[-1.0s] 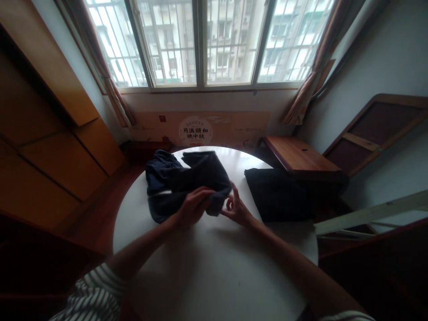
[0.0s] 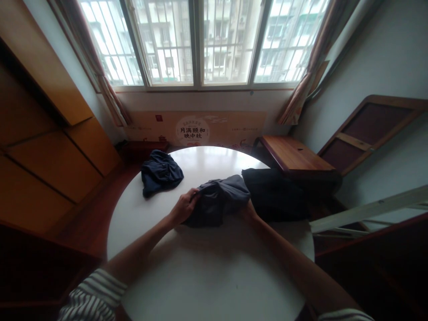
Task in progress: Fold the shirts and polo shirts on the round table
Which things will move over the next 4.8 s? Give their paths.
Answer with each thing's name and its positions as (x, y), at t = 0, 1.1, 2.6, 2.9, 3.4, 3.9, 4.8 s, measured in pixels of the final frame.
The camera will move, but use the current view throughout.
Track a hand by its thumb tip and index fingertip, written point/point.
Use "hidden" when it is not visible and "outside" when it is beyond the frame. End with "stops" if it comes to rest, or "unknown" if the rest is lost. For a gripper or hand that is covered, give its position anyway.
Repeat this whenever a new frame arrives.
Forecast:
gray polo shirt with white trim: (216, 200) (217, 235) (195, 192) (196, 208) (201, 226) (210, 233) (207, 208)
left hand: (199, 194)/(201, 192) (205, 215)/(199, 188) (173, 179)/(163, 171) (179, 188)/(172, 181) (190, 193)/(195, 188) (188, 236)/(196, 225) (179, 205)/(186, 201)
right hand: (235, 194)/(232, 189) (229, 203)/(224, 187) (230, 202)/(227, 190) (213, 237)/(216, 234) (212, 221)/(211, 193) (220, 224)/(218, 218) (221, 242)/(215, 227)

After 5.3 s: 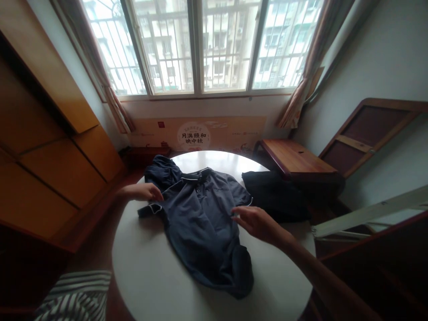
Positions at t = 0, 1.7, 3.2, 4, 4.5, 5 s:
gray polo shirt with white trim: (203, 221) (205, 189) (198, 205) (203, 206) (207, 224) (205, 221)
left hand: (155, 199)/(158, 199) (193, 160)/(196, 157) (166, 239)/(175, 237) (152, 232)/(160, 236) (160, 196)/(163, 193) (165, 164)/(164, 166)

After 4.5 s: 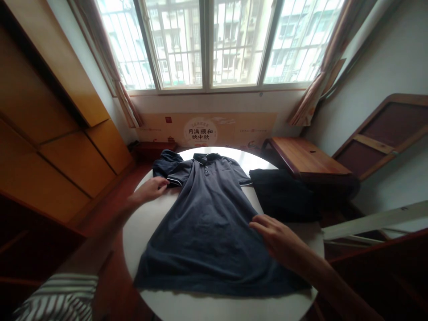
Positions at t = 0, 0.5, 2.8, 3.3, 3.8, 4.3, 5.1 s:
left hand: (168, 189)/(170, 186) (173, 159)/(172, 160) unknown
right hand: (268, 238)/(249, 235) (207, 300)/(191, 256) (253, 157)/(255, 154) (227, 164)/(232, 166) (229, 163)/(229, 163) (228, 165)/(228, 165) (282, 286)/(260, 270)

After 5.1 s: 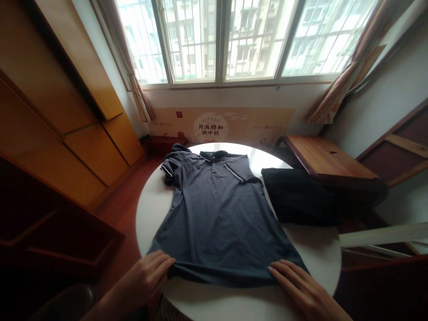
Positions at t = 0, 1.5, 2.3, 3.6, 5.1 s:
gray polo shirt with white trim: (219, 212) (214, 220) (217, 220) (218, 214) (221, 212)
left hand: (166, 266)/(177, 265) (171, 163)/(166, 164) (191, 162)/(191, 159) (189, 148)/(186, 150) (158, 267)/(177, 263)
right hand: (291, 287)/(268, 269) (221, 212)/(224, 215) (220, 212)/(223, 215) (240, 161)/(246, 161) (323, 296)/(298, 275)

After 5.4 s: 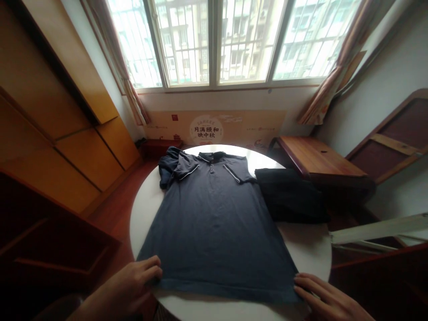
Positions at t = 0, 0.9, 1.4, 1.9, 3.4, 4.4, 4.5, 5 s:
gray polo shirt with white trim: (214, 218) (211, 216) (213, 214) (236, 217) (243, 220) (228, 224) (228, 225) (227, 220)
right hand: (314, 304)/(290, 292) (176, 170)/(179, 170) unknown

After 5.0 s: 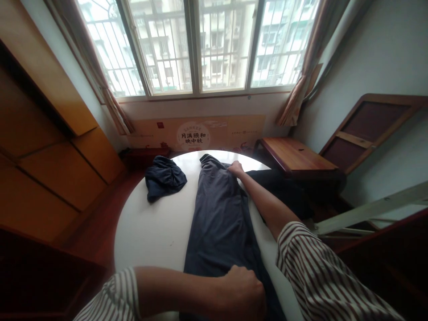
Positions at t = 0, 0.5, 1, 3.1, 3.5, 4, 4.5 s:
gray polo shirt with white trim: (221, 227) (229, 227) (230, 222) (224, 213) (220, 202) (219, 195) (219, 196)
left hand: (266, 309)/(251, 302) outside (197, 176)/(196, 182) (195, 206)/(202, 208) (205, 174)/(203, 180) (200, 168)/(197, 167) (210, 170)/(204, 169)
right hand: (226, 170)/(228, 168) (229, 160)/(231, 158) (191, 269)/(205, 249) (256, 195)/(247, 198) (226, 177)/(228, 176) (228, 168)/(230, 168) (223, 176)/(225, 173)

